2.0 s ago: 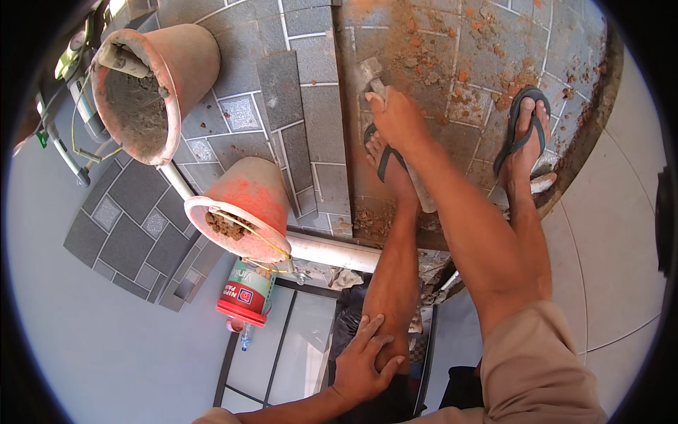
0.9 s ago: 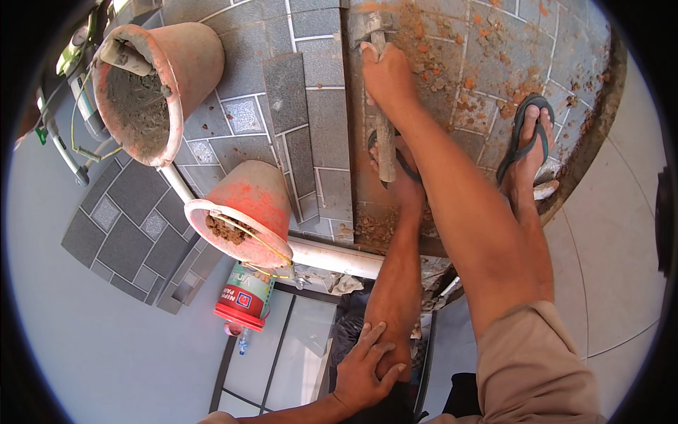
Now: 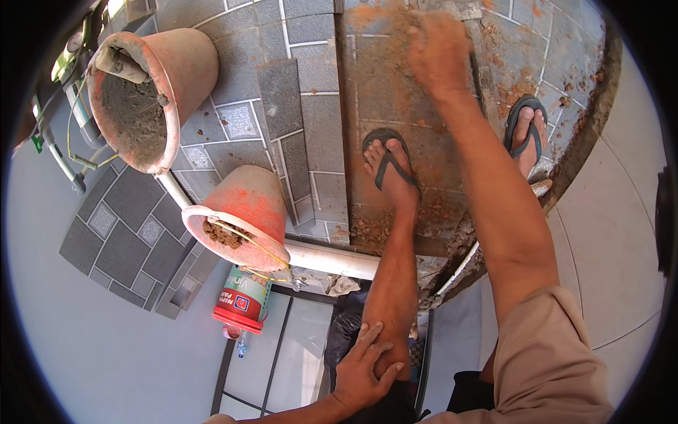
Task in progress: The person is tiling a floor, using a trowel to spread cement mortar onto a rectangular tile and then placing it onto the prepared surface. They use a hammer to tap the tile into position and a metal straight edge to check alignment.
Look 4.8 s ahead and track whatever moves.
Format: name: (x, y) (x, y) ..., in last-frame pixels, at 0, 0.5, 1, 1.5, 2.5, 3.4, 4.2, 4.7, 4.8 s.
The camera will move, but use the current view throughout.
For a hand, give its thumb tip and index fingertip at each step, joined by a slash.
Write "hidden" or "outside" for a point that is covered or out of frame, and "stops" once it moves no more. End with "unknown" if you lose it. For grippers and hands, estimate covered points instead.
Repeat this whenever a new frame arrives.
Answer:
long gray tile strip with terracotta back: (287, 138) (287, 138) (287, 138) (287, 138) (287, 138) (287, 138) (287, 132) (325, 128) (348, 118)
left hand: (399, 364)/(390, 345) (403, 365)/(394, 346) (404, 365)/(394, 347) (404, 366)/(395, 347) (416, 370)/(407, 352) (423, 366)/(416, 352) (297, 158)/(264, 152) (316, 140)/(309, 134) (335, 121)/(336, 114)
right hand: (411, 29)/(420, 13) (359, 39)/(351, 25) (363, 62)/(345, 47) (361, 105)/(350, 88) (361, 159)/(355, 140) (374, 202)/(365, 186) (432, 152)/(434, 142) (397, 147)/(393, 145) (399, 132)/(386, 133)

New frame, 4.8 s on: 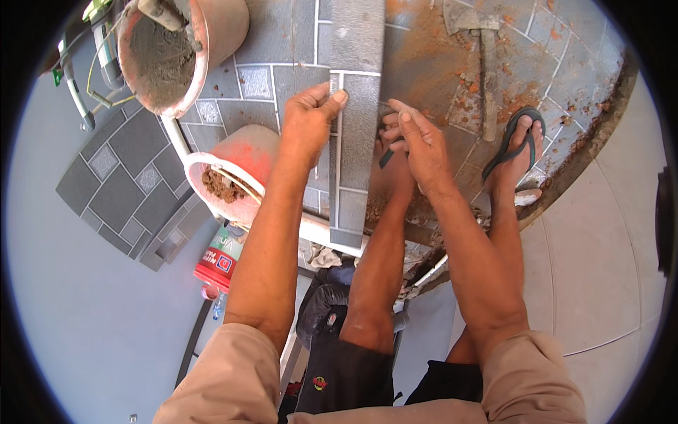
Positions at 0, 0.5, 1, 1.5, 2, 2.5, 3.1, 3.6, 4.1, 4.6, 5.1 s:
long gray tile strip with terracotta back: (356, 95) (413, 115) (431, 88) (402, 106) (417, 88) (389, 91) (355, 87) (355, 87) (354, 94) (352, 101) (350, 107)
left hand: (344, 95)/(346, 91) (394, 99)/(401, 98) (404, 132)/(404, 128) (353, 97)/(356, 66) (366, 183)/(367, 168) (362, 178)/(361, 165) (352, 158)/(344, 151) (353, 151)/(343, 155) (342, 123)/(330, 128) (359, 40)/(337, 43) (361, 39)/(337, 39)
right hand: (400, 115)/(389, 115) (434, 100)/(430, 90) (446, 64)/(438, 56) (392, 97)/(390, 89) (399, 96)/(457, 84) (373, 101)/(416, 75) (342, 87)/(369, 62) (340, 83)/(365, 57) (346, 85)/(362, 62) (349, 79)/(358, 60) (362, 133)/(358, 132)

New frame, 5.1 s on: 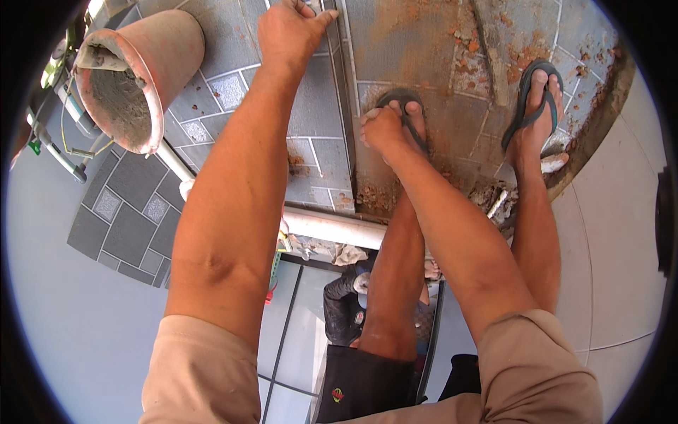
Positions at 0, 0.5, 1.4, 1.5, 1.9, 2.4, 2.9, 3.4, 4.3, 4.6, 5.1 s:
wooden-handled hatchet hammer: (487, 34) (487, 34) (487, 34) (487, 34) (487, 34) (487, 34) (487, 34) (487, 34) (484, 7) outside outside
long gray tile strip with terracotta back: (344, 90) (349, 88) (354, 85) (352, 84) (354, 87) (351, 94) (354, 85) (354, 68) (287, 200) (298, 277) (308, 323)
left hand: (335, 13)/(309, 20) (342, 12)/(315, 20) (343, 13)/(321, 19) (342, 12)/(319, 19) (341, 10)/(318, 14) (332, 7)/(313, 4) (349, 21)/(319, 22) (378, 88)/(347, 56) (290, 248)/(272, 205) (304, 333)/(297, 267) (291, 354)/(334, 336)
right hand: (366, 115)/(361, 115) (355, 132)/(359, 142) (358, 141)/(359, 151) (358, 141)/(359, 150) (360, 154)/(359, 152) (358, 163)/(358, 151) (369, 154)/(363, 156) (362, 162)/(358, 164) (472, 9)/(496, 10) outside unknown

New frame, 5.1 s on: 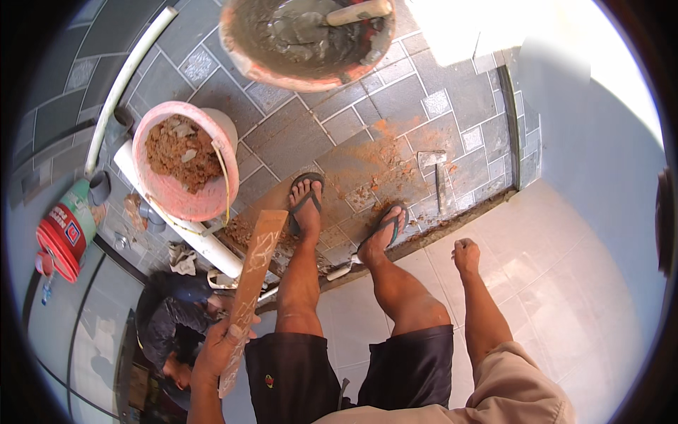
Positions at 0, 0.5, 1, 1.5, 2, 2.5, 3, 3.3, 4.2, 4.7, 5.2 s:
long gray tile strip with terracotta back: (245, 302) (215, 324) (223, 391) (318, 356) (357, 341) (350, 334) (289, 313) (278, 142) (299, 88) (291, 94) (291, 98)
wooden-handled mortar trowel: (326, 20) (326, 20) (326, 20) (326, 20) (326, 20) (326, 20) (326, 20) (326, 9) (317, 11) outside (309, 22)
left hand: (238, 328)/(253, 319) (193, 363)/(245, 341) (217, 416)/(250, 385) (345, 362)/(320, 357) (384, 349)/(368, 340) (352, 329)/(345, 325) (314, 308)/(310, 307) (317, 147)/(279, 145) (318, 72)/(301, 68) (314, 76)/(293, 71) (314, 78)/(290, 74)
right hand: (457, 239)/(456, 243) (424, 86)/(424, 80) (469, 97)/(461, 87) (559, 173)/(560, 171) (549, 217)/(554, 209) (568, 305)/(572, 295) (392, 15)/outside (351, 23)/(346, 7) (344, 7)/outside outside (341, 23)/(344, 19)

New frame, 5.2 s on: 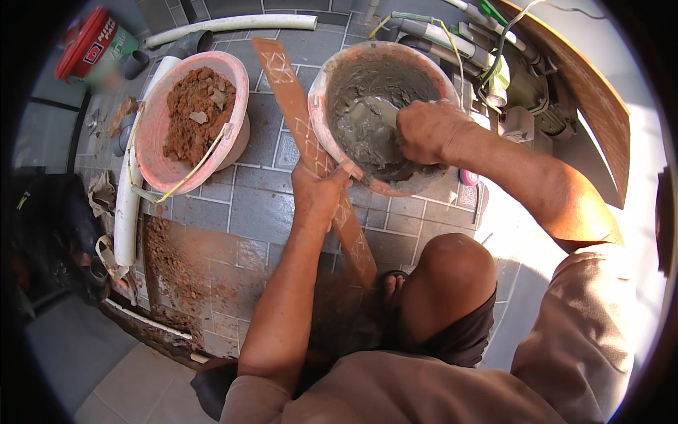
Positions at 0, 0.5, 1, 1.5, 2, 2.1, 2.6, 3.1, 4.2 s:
long gray tile strip with terracotta back: (317, 164) (314, 162) (313, 163) (316, 162) (293, 191) (299, 196) (328, 233) (326, 258) (317, 255)
wooden-handled mortar trowel: (392, 120) (383, 112) (392, 115) (391, 119) (414, 94) (419, 83) (438, 85) (428, 103) (369, 114)
left hand: (351, 166)/(336, 147) (350, 165)/(322, 137) (350, 165)/(323, 136) (351, 161)/(327, 136) (264, 166)/(309, 170) (263, 168)/(319, 177) (297, 197)/(350, 199) (296, 206)/(352, 204) (276, 195)/(336, 191)
right hand: (414, 140)/(416, 141) (404, 142)/(403, 135) (416, 147)/(421, 140) (416, 147)/(420, 143) (437, 149)/(434, 140) (428, 147)/(431, 129) (464, 134)/(472, 117) (469, 140)/(470, 122) (400, 169)/(410, 149)

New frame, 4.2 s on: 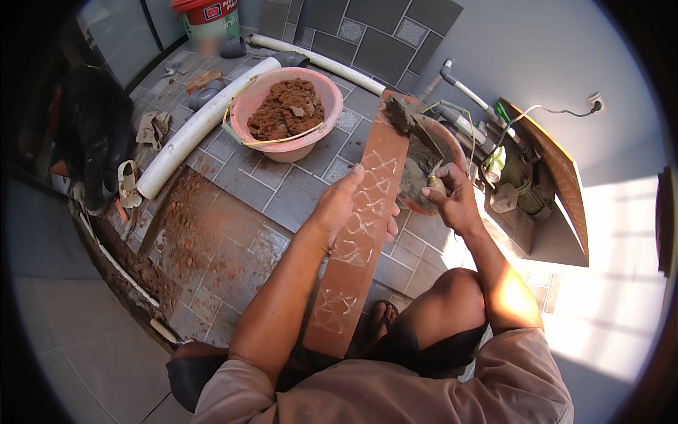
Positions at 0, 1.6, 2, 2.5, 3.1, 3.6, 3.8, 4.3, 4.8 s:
long gray tile strip with terracotta back: (363, 223) (319, 176) (375, 193) (380, 191) (377, 199) (360, 212) (338, 194) (375, 198) (379, 202)
wooden-handled mortar trowel: (424, 143) (440, 162) (419, 170) (420, 173) (416, 183) (415, 200) (442, 176) (414, 161) (416, 176)
left hand: (359, 167)/(390, 184) (288, 126)/(337, 144) (350, 160)/(388, 180) (360, 160)/(393, 186) (351, 137)/(382, 144) (330, 127)/(361, 126) (306, 121)/(348, 125) (349, 154)/(385, 166) (357, 157)/(386, 170)
right hand: (424, 192)/(434, 179) (457, 198)/(462, 189) (437, 190)/(437, 191) (430, 193)/(436, 200) (427, 207)/(430, 190) (440, 212)/(437, 193) (465, 201)/(464, 188) (430, 179)/(431, 183) (425, 195)/(428, 197)

